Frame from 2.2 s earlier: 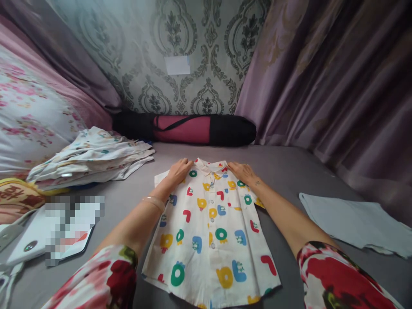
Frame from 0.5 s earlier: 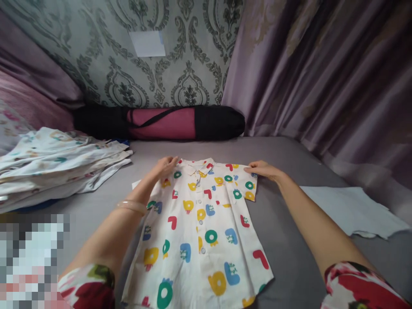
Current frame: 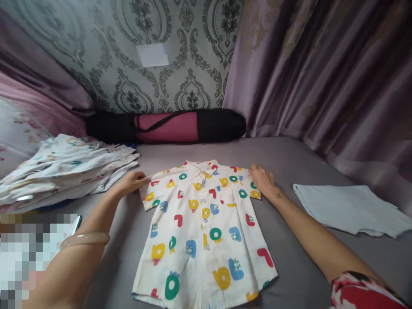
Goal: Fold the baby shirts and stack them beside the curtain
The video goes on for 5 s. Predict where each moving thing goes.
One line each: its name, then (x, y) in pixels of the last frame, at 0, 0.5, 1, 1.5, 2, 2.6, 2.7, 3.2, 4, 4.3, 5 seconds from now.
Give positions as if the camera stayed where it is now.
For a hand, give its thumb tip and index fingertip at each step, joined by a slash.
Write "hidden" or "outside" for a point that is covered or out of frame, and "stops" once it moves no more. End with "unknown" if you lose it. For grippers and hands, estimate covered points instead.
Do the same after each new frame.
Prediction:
left hand: (152, 179)/(146, 183) (148, 171)/(147, 172) (150, 174)/(146, 175) (177, 176)/(179, 170) (180, 188)/(179, 180) (141, 266)/(135, 262) (140, 268)/(133, 271) (139, 268)/(133, 276) (199, 236)/(198, 217) (178, 257)/(182, 228) (199, 242)/(210, 227)
right hand: (251, 171)/(252, 171) (223, 165)/(224, 165) (223, 166)/(222, 167) (217, 173)/(219, 168) (214, 193)/(215, 178) (258, 263)/(247, 248) (265, 249)/(263, 249) (262, 253)/(267, 258) (214, 207)/(216, 192) (223, 245)/(219, 219) (202, 307)/(196, 262)

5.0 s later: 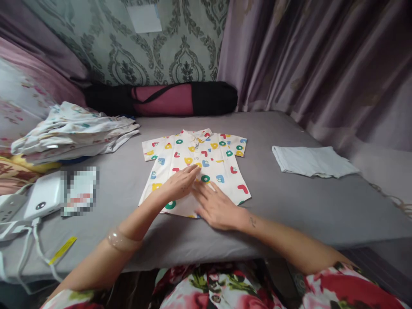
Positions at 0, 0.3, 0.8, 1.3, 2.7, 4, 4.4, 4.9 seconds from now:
left hand: (194, 180)/(203, 172) (206, 169)/(210, 164) (249, 150)/(243, 148) (245, 146)/(246, 145) unknown
right hand: (195, 210)/(192, 190) (222, 204)/(213, 200) (243, 185)/(246, 190) (244, 184)/(245, 188) (226, 198)/(219, 192) (202, 143)/(208, 137) (201, 140)/(208, 134) (196, 139)/(205, 132)

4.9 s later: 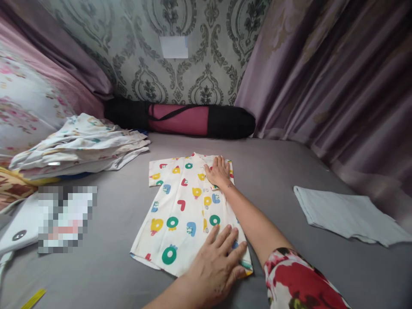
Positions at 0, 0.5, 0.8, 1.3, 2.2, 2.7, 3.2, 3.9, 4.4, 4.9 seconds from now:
left hand: (244, 274)/(249, 247) (202, 221)/(205, 205) (200, 222)/(204, 206) (197, 218)/(201, 205) (193, 214)/(196, 204) (168, 208)/(170, 202) (148, 222)/(147, 220) (149, 221)/(147, 227) (149, 219)/(147, 227) (151, 222)/(147, 226)
right hand: (206, 165)/(217, 158) (200, 171)/(205, 161) (204, 166)/(210, 159) (211, 168)/(218, 161) (213, 209)/(220, 191) (215, 241)/(219, 215) (177, 196)/(183, 181) (176, 165)/(183, 157) (159, 171)/(162, 174) (151, 179)/(150, 176)

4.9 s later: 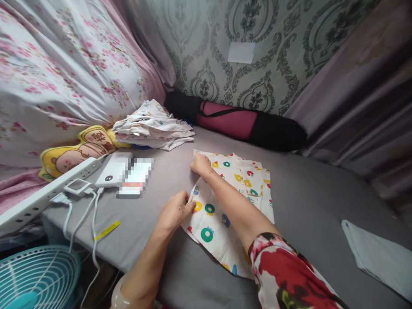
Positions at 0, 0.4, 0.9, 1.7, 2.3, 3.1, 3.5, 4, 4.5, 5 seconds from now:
white baby shirt with colorful letters: (229, 209) (232, 213) (243, 215) (244, 214) (240, 215) (242, 215) stops
left hand: (193, 202)/(189, 205) (204, 200)/(199, 204) (224, 212)/(220, 212) (220, 215)/(221, 215) (224, 231)/(225, 203) (226, 237)/(226, 208) (229, 237)/(231, 210) (231, 238)/(237, 217) (234, 244)/(236, 217) (229, 238)/(237, 221)
right hand: (195, 166)/(194, 163) (221, 158)/(220, 158) (243, 171)/(243, 171) (241, 163)/(236, 162) (229, 156)/(225, 154) (219, 165)/(221, 158) (227, 165)/(231, 157) (234, 164)/(238, 158) (245, 167)/(254, 164) (227, 164)/(228, 157)

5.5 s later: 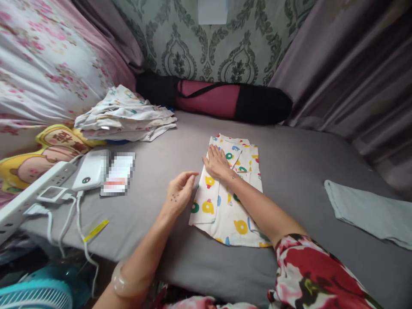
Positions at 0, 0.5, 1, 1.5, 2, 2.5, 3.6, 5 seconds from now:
white baby shirt with colorful letters: (232, 188) (230, 185) (232, 187) (232, 187) (233, 188) (235, 185) (233, 174) (235, 172)
left hand: (196, 176)/(200, 176) (188, 173)/(192, 172) (186, 173)/(190, 172) (214, 209)/(215, 190) (210, 238)/(216, 219) (209, 221)/(210, 222) (205, 188)/(202, 192) (202, 184)/(212, 181)
right hand: (204, 156)/(209, 147) (197, 172)/(205, 159) (187, 201)/(194, 181) (236, 206)/(239, 186) (244, 245)/(237, 218) (246, 251)/(238, 224) (264, 199)/(261, 201) (239, 202)/(223, 193)

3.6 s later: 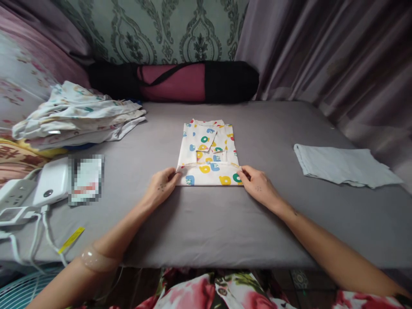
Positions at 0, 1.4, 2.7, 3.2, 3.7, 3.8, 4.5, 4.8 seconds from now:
left hand: (181, 174)/(181, 179) (177, 171)/(188, 166) (163, 167)/(171, 161) (167, 168)/(177, 163) (186, 175)/(192, 169) (192, 181)/(197, 171) (198, 185)/(202, 183) (202, 186)/(204, 181)
right hand: (239, 172)/(238, 174) (215, 179)/(199, 174) (180, 178)/(170, 172) (190, 156)/(184, 146) (204, 147)/(203, 137) (204, 157)/(202, 144) (205, 189)/(202, 171) (209, 183)/(204, 175)

